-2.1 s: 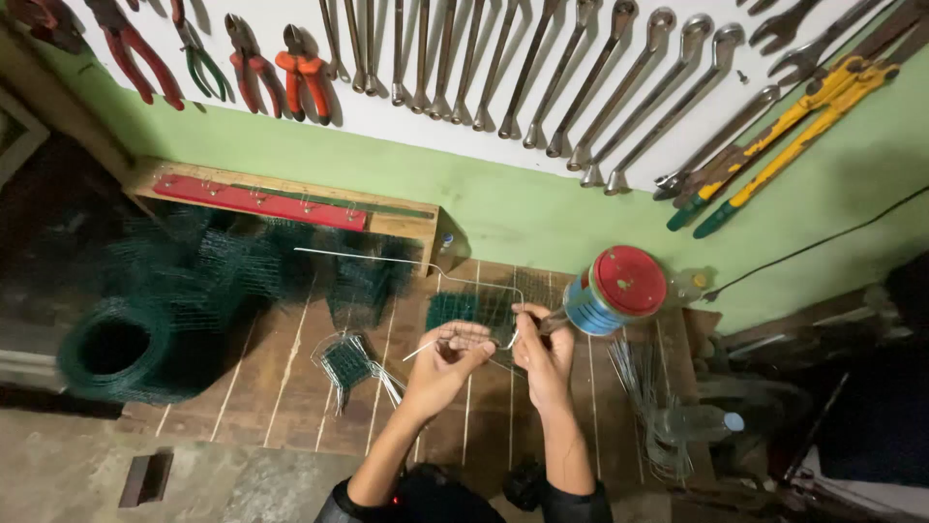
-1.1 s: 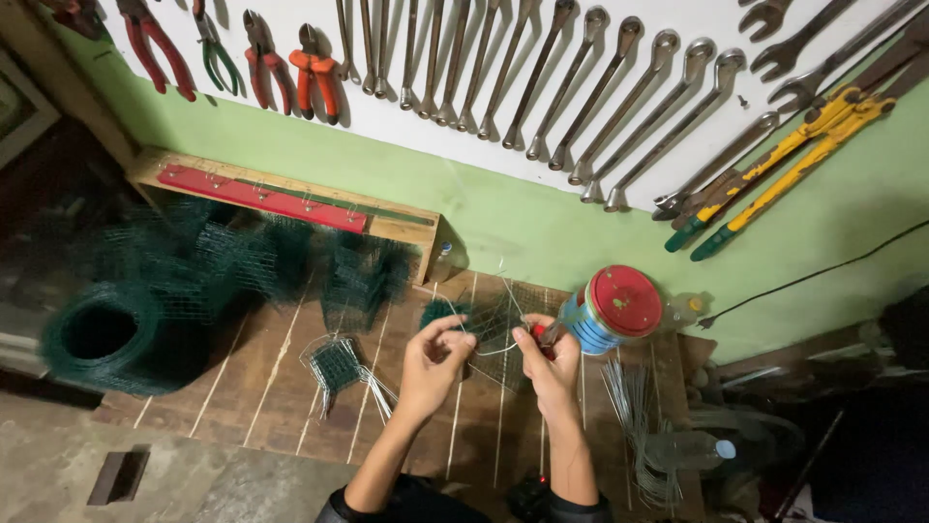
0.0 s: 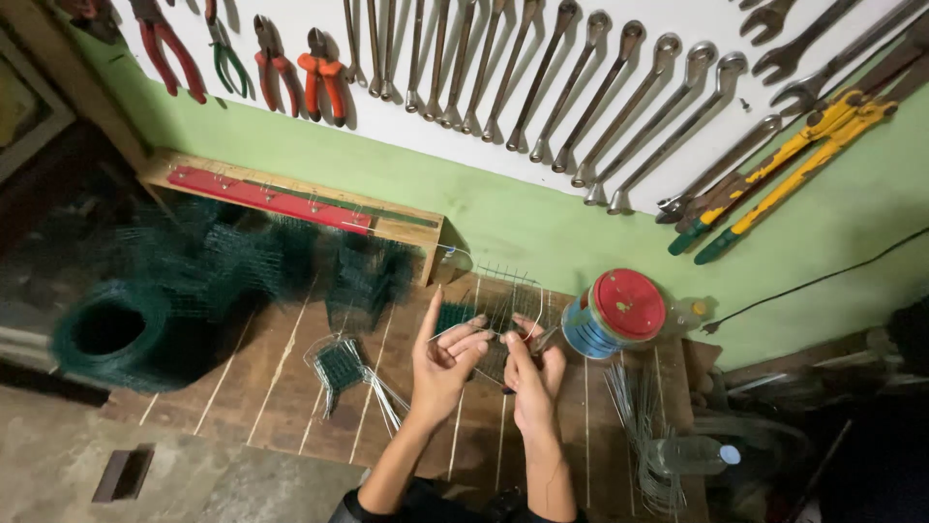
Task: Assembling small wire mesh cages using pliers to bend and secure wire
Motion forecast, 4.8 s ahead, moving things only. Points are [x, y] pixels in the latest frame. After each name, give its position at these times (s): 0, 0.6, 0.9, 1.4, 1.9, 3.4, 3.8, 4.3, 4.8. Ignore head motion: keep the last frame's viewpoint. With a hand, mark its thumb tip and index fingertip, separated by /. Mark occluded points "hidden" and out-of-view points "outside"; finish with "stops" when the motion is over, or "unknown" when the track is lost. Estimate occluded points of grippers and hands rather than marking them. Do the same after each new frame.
bent wire frame with mesh panel: [502, 305] [492, 310] [491, 310] [482, 309] [481, 301] [493, 313] [492, 306] [488, 308] [496, 317]
small red-handled pliers: [539, 343] [524, 348] [522, 346] [518, 340] [494, 344] [504, 328] [503, 329] [491, 346] [507, 334]
left hand: [481, 347]/[439, 292] [473, 345]/[450, 335] [473, 340]/[452, 334] [469, 343]/[473, 322] [470, 336]/[468, 307] [474, 345]/[483, 319] [477, 342]/[479, 315] [476, 340]/[476, 312] [473, 346]/[484, 321]
right hand: [510, 338]/[513, 320] [499, 342]/[501, 320] [499, 339]/[504, 316] [503, 337]/[510, 310] [496, 349]/[488, 364] [492, 349]/[502, 326] [493, 344]/[501, 334] [487, 352]/[490, 346] [491, 355]/[497, 333]

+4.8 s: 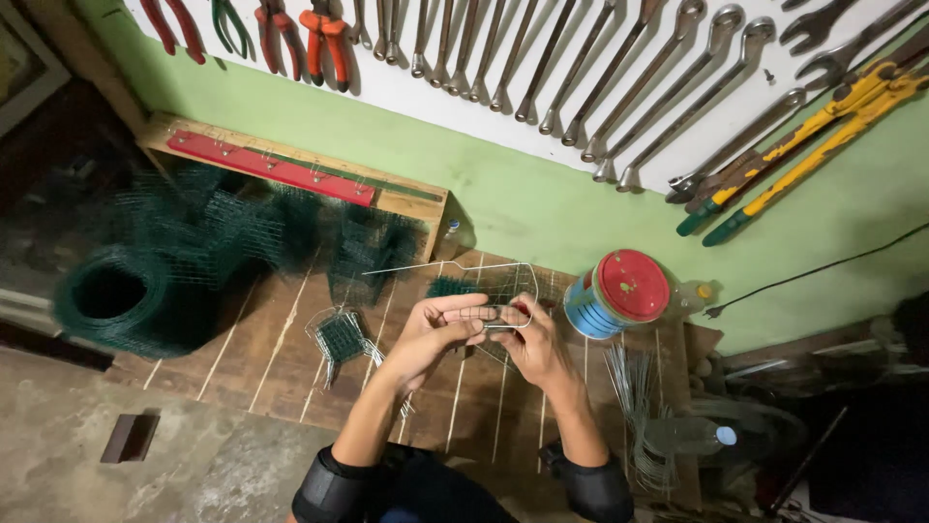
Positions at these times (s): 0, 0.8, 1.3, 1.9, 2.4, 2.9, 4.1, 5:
bent wire frame with mesh panel: [498, 295] [495, 288] [470, 291] [457, 330] [420, 282] [422, 265] [415, 269] [397, 263]
small red-handled pliers: [508, 312] [496, 321] [545, 316] [507, 319] [493, 312] [491, 309] [478, 317] [445, 299]
left hand: [474, 323]/[485, 298] [480, 319]/[484, 299] [455, 322]/[436, 297] [424, 323]/[427, 266] [403, 265]/[387, 234] [437, 307]/[434, 280] [440, 302]/[440, 282] [425, 295]/[421, 273]
right hand: [492, 333]/[498, 311] [486, 331]/[492, 323] [531, 303]/[518, 298] [494, 305]/[481, 296] [470, 307]/[469, 303] [471, 297]/[472, 289] [456, 301]/[451, 301] [446, 311]/[445, 293]

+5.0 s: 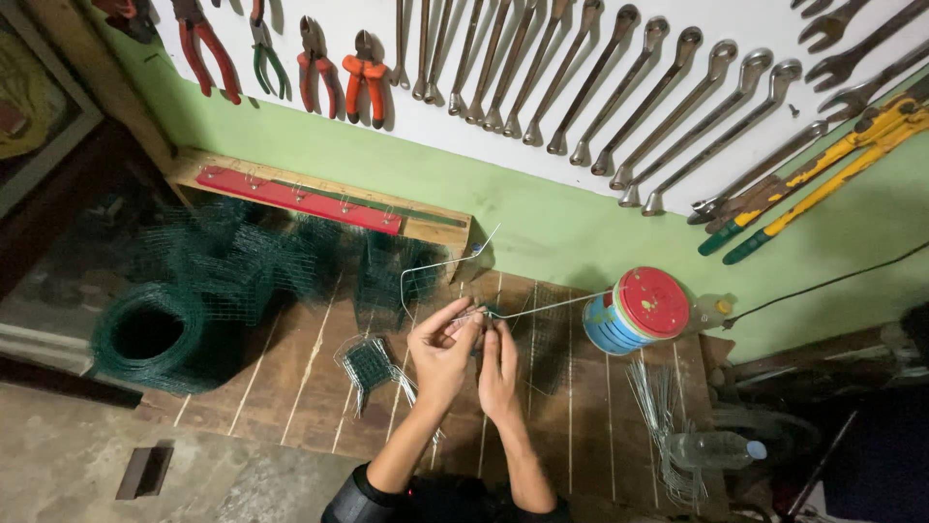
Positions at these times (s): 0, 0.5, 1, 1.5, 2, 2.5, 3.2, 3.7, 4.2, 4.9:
bent wire frame with mesh panel: [444, 289] [450, 298] [457, 299] [462, 299] [447, 305] [460, 299] [459, 300] [476, 298] [515, 303] [514, 302]
small red-handled pliers: [489, 323] [487, 322] [515, 324] [519, 319] [483, 333] [514, 327] [502, 338] [517, 355] [562, 352] [566, 348]
left hand: [475, 321]/[469, 299] [476, 323]/[472, 306] [476, 332]/[476, 308] [480, 332]/[481, 307] [470, 330]/[467, 311] [473, 333]/[476, 307] [481, 334]/[483, 310] [496, 333]/[487, 297] [518, 347]/[524, 301] [525, 338]/[523, 303]
right hand: [492, 335]/[488, 316] [492, 330]/[473, 332] [494, 338]/[502, 312] [501, 334]/[507, 310] [485, 338]/[469, 339] [497, 344]/[501, 318] [498, 342]/[509, 341] [505, 358]/[507, 337] [553, 334]/[541, 337] [552, 332]/[540, 335]

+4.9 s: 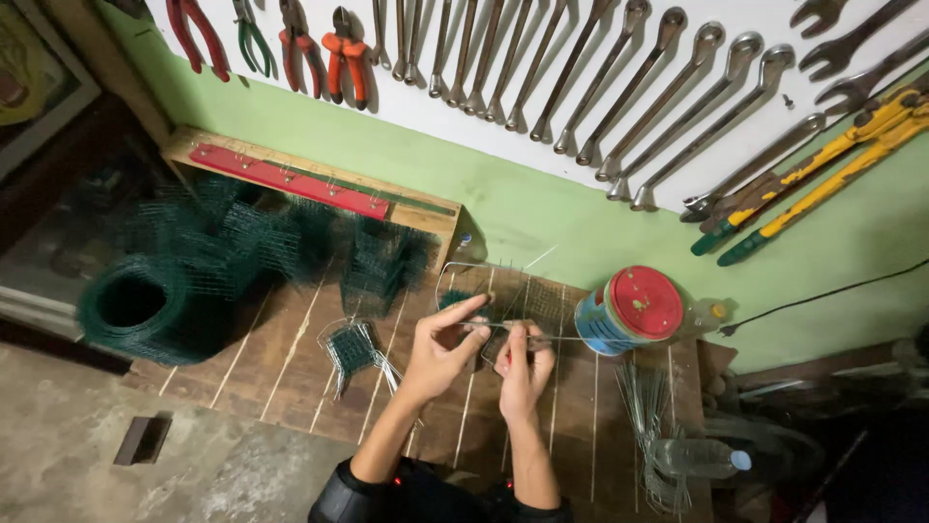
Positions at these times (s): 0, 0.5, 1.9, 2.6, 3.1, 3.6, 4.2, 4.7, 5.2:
bent wire frame with mesh panel: [479, 296] [485, 295] [492, 308] [490, 306] [494, 312] [499, 316] [492, 311] [498, 308] [500, 312]
small red-handled pliers: [531, 346] [502, 334] [514, 325] [516, 328] [504, 337] [519, 333] [510, 346] [526, 360] [550, 360]
left hand: [485, 333]/[485, 297] [488, 328]/[496, 301] [488, 339]/[498, 312] [493, 340]/[499, 310] [491, 338]/[500, 313] [490, 345]/[502, 318] [493, 346]/[502, 314] [492, 343]/[488, 309] [491, 357]/[492, 309]
right hand: [518, 329]/[506, 331] [505, 345]/[503, 330] [503, 342]/[510, 328] [507, 341]/[513, 330] [509, 346]/[503, 343] [505, 353]/[515, 336] [508, 349]/[512, 348] [507, 360]/[513, 356] [541, 341]/[529, 344]

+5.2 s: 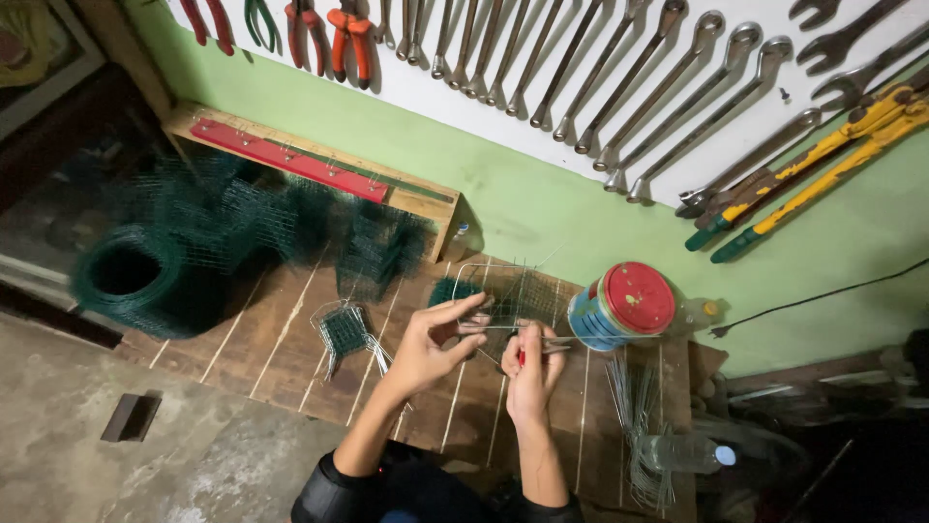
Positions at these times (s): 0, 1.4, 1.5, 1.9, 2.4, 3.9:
bent wire frame with mesh panel: [492, 296] [488, 295] [486, 295] [479, 290] [465, 283] [438, 282]
small red-handled pliers: [540, 347] [533, 351] [531, 351] [522, 346] [505, 341] [479, 341]
left hand: [481, 341]/[485, 293] [478, 338]/[474, 290] [477, 337]/[473, 289] [468, 322]/[466, 290] [446, 315]/[447, 278] [435, 326]/[435, 277]
right hand: [532, 328]/[520, 330] [526, 330]/[515, 328] [524, 329]/[513, 328] [513, 326]/[503, 324] [497, 320]/[484, 319] [472, 319]/[458, 321]

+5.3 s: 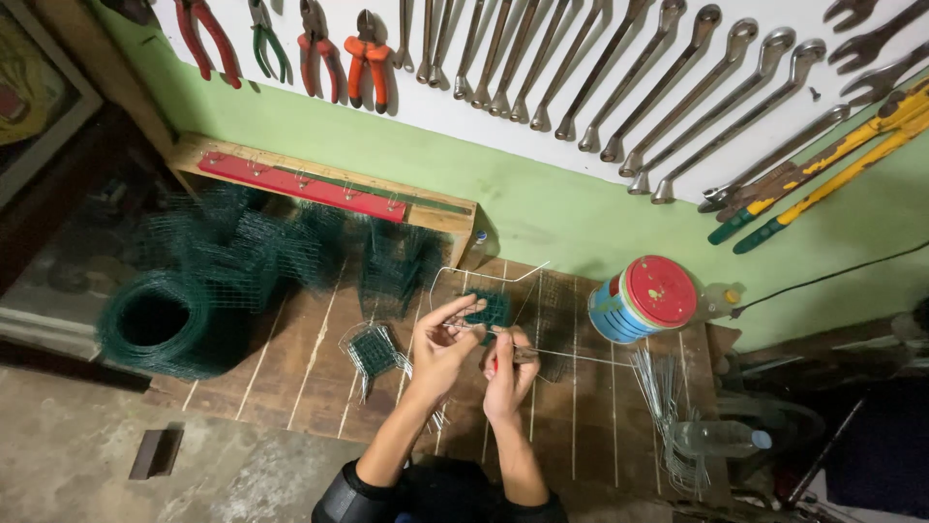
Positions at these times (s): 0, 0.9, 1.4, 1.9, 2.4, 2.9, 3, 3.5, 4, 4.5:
bent wire frame with mesh panel: [470, 302] [464, 305] [466, 305] [477, 325] [471, 302] [475, 292] [478, 292] [481, 294] [484, 292] [508, 297]
small red-handled pliers: [515, 356] [514, 358] [514, 359] [538, 347] [516, 334] [528, 333] [527, 334] [516, 333] [515, 339] [538, 340]
left hand: [478, 332]/[473, 297] [482, 336]/[472, 303] [480, 339]/[476, 302] [453, 320]/[417, 270] [457, 315]/[439, 308] [476, 337]/[438, 301] [477, 337]/[429, 284] [472, 337]/[442, 289] [472, 331]/[451, 301] [497, 333]/[487, 312]
right hand: [506, 335]/[492, 340] [499, 336]/[483, 340] [500, 340]/[489, 343] [525, 330]/[515, 336] [499, 331]/[495, 319] [516, 316]/[511, 328] [514, 319]/[510, 331] [499, 320]/[499, 339] [496, 327]/[495, 339] [520, 327]/[522, 343]

